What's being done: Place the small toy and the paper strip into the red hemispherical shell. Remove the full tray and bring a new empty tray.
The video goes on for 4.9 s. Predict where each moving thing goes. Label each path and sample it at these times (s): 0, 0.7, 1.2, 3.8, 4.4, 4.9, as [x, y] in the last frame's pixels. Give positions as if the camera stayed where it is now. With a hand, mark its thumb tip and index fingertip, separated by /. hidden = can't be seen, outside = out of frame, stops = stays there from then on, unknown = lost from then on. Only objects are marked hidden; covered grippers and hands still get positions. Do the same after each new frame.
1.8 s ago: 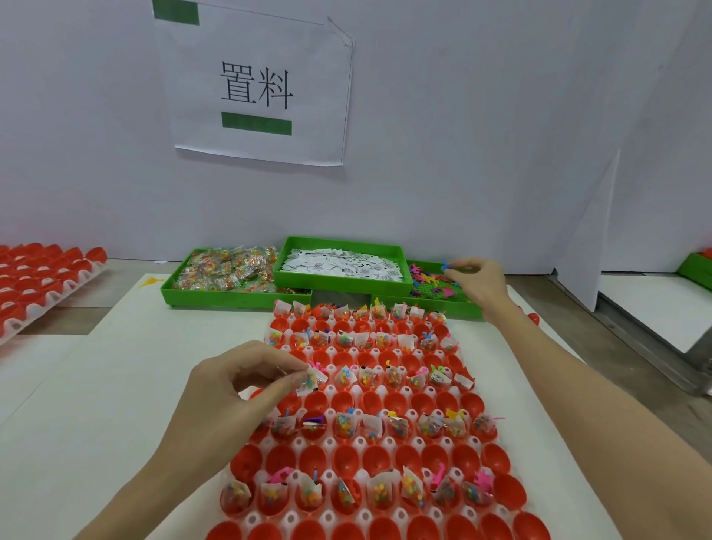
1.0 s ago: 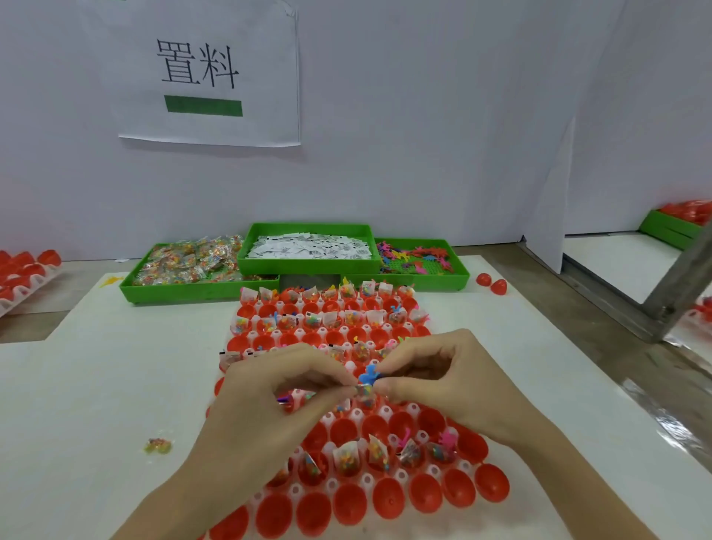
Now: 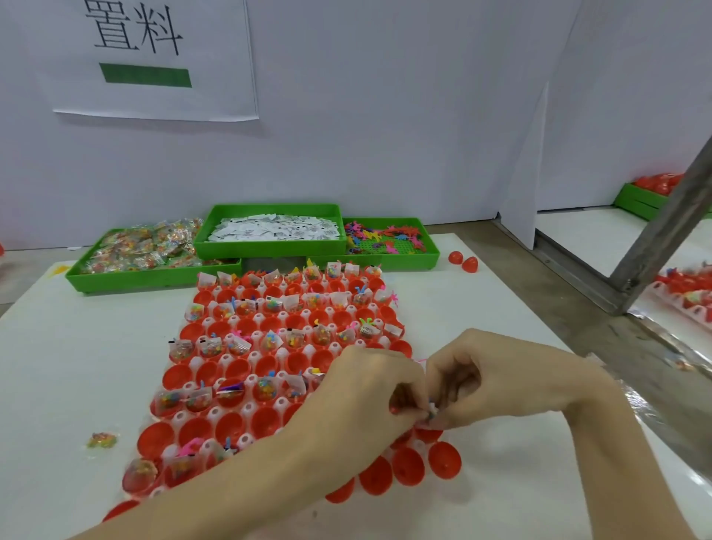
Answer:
tray of red shells filled with toys: [284, 373] [284, 373] [284, 373] hidden outside hidden
small clear packet with paper strip: [431, 410] [429, 427] hidden hidden hidden hidden
left hand: [423, 411]/[427, 409] [435, 399]/[430, 397] [432, 405]/[425, 400] unknown

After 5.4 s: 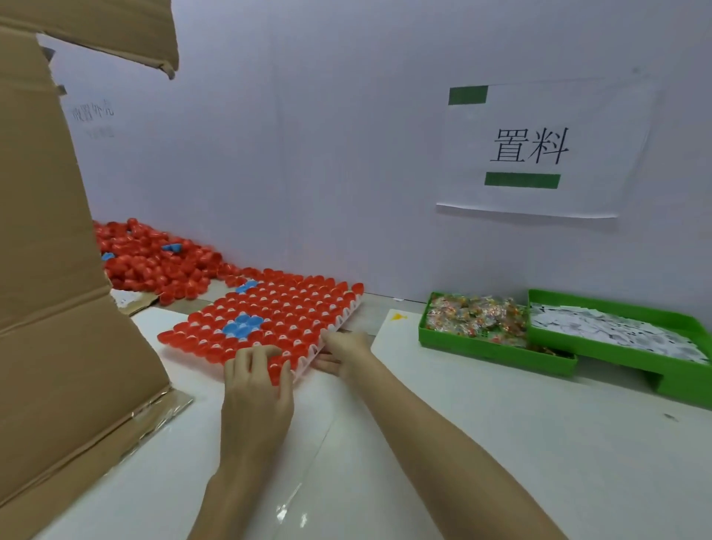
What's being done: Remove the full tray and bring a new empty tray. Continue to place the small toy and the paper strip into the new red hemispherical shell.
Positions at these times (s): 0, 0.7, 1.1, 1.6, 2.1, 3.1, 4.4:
tray of red and blue shells: [267, 317] [345, 362] [436, 420] outside [684, 514] stops
left hand: [290, 370]/[280, 353] [253, 315]/[239, 339] [325, 349]/[317, 385] [527, 415]/[545, 458] [526, 416]/[524, 443] [525, 344]/[521, 342] [534, 373]/[537, 370]
right hand: [316, 336]/[314, 337] [415, 371]/[408, 372] [555, 436]/[545, 438] outside outside outside outside

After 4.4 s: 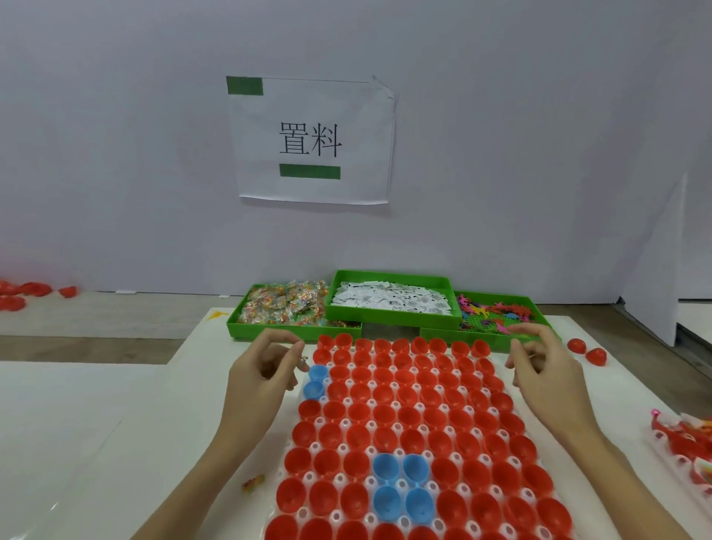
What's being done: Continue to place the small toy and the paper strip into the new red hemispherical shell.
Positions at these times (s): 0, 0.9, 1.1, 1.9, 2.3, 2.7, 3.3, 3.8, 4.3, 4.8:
small clear packet of colorful pieces: [301, 362] [313, 355] [318, 357] [363, 374] [388, 392] [378, 392] [378, 392] [370, 390] stops
white paper strip: hidden [435, 304] [432, 298] [420, 355] [386, 389] [380, 390] [370, 390] [361, 386] stops
left hand: [298, 349]/[299, 346] [301, 341]/[303, 346] [307, 344]/[309, 347] [352, 380]/[353, 366] [374, 400]/[369, 391] [375, 396]/[367, 358] [377, 406]/[374, 384] [367, 396]/[365, 386] stops
right hand: [514, 340]/[509, 328] [434, 311]/[439, 307] [429, 299]/[440, 299] [409, 364]/[412, 360] [376, 402]/[380, 396] [392, 400]/[378, 389] [386, 398]/[382, 390] [472, 307]/[461, 305] [486, 327]/[482, 322] [481, 298]/[474, 299]

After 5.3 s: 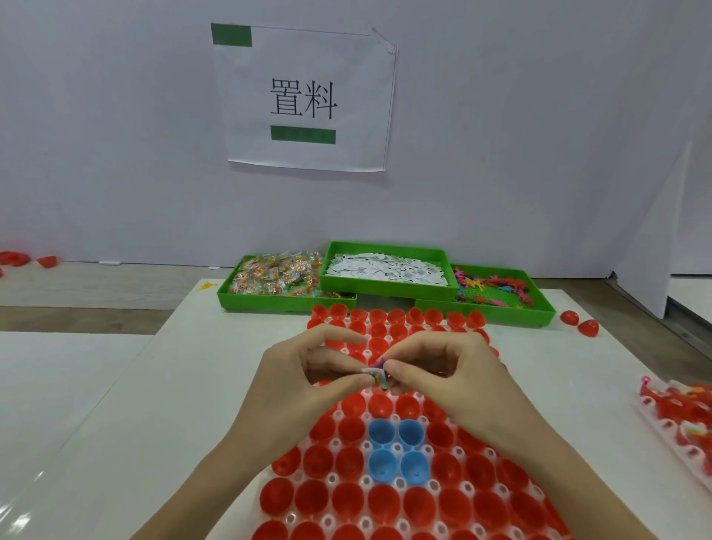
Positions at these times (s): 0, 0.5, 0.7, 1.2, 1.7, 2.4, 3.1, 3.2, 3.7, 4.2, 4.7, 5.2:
small clear packet of colorful pieces: [378, 377] [367, 373] [377, 368] [378, 353] [321, 294] [319, 309] stops
white paper strip: [374, 372] [367, 372] [376, 366] [384, 344] [324, 289] [319, 305] stops
left hand: [376, 379]/[369, 339] [371, 379]/[371, 351] [369, 371]/[369, 348] [305, 309]/[321, 308] [304, 311]/[323, 316] [311, 318]/[324, 328] [313, 321]/[328, 324] [313, 321]/[328, 324] [310, 319]/[328, 318] [311, 322]/[331, 318] [290, 289]/[298, 274] [279, 293]/[285, 295]
right hand: [388, 365]/[380, 363] [373, 387]/[374, 371] [379, 381]/[372, 361] [382, 352]/[382, 344] [324, 293]/[325, 289] [321, 305]/[321, 302] [317, 308]/[323, 302] [314, 308]/[325, 301] [320, 284]/[327, 291] [462, 302]/[446, 313] [477, 296]/[460, 308] [479, 296]/[462, 307]

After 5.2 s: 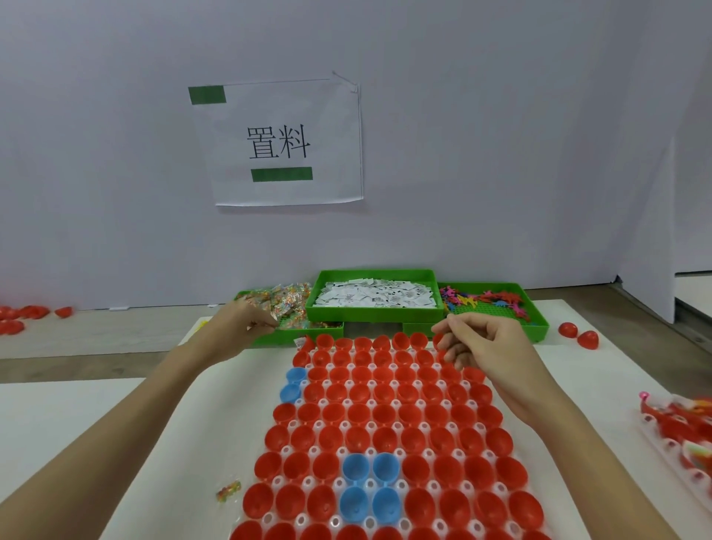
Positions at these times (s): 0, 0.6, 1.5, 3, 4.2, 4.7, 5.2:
small clear packet of colorful pieces: hidden [277, 330] [292, 366] [286, 369] [338, 410] [328, 383] [324, 382]
white paper strip: hidden hidden hidden [397, 299] hidden [323, 380] [318, 380]
left hand: [266, 328]/[273, 329] [277, 342]/[283, 328] [294, 376]/[298, 362] [293, 377]/[293, 362] [339, 418]/[348, 386] [329, 394]/[328, 383] [321, 395]/[324, 385]
right hand: [452, 319]/[435, 332] [450, 318]/[433, 329] [395, 304]/[398, 291] [399, 292]/[407, 293] [345, 401]/[335, 399] [442, 291]/[428, 281] [471, 324]/[474, 318]

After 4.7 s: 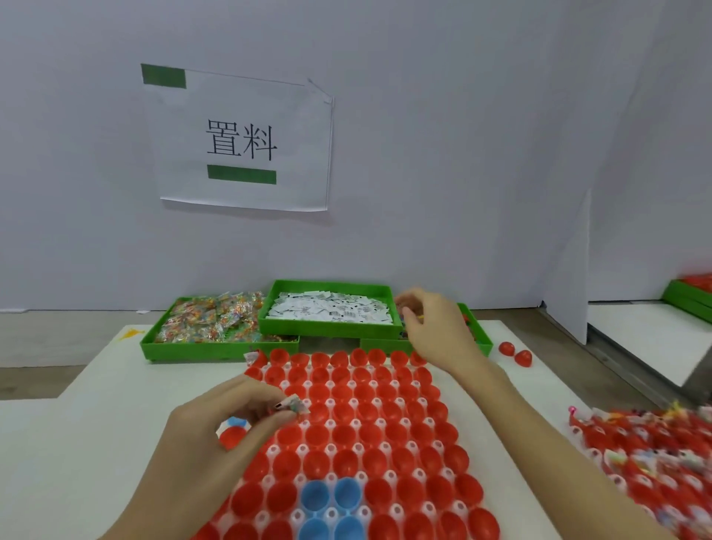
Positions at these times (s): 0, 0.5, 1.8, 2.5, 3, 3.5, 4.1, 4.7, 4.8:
small clear packet of colorful pieces: [295, 405] [288, 403] [295, 420] [295, 421] [315, 413] [291, 351] [272, 342] hidden hidden
white paper strip: [289, 402] [282, 401] [290, 417] [292, 416] [309, 412] [287, 350] [269, 340] hidden hidden
left hand: [296, 418]/[294, 405] [284, 418]/[288, 407] [295, 432]/[290, 418] unknown
right hand: [405, 309]/[391, 298] [425, 342]/[428, 336] [311, 412]/[292, 385] [302, 426]/[296, 409] [328, 411]/[317, 406] [298, 349]/[294, 344] [275, 338]/[274, 337] [281, 351]/[270, 355] [282, 348]/[271, 354]

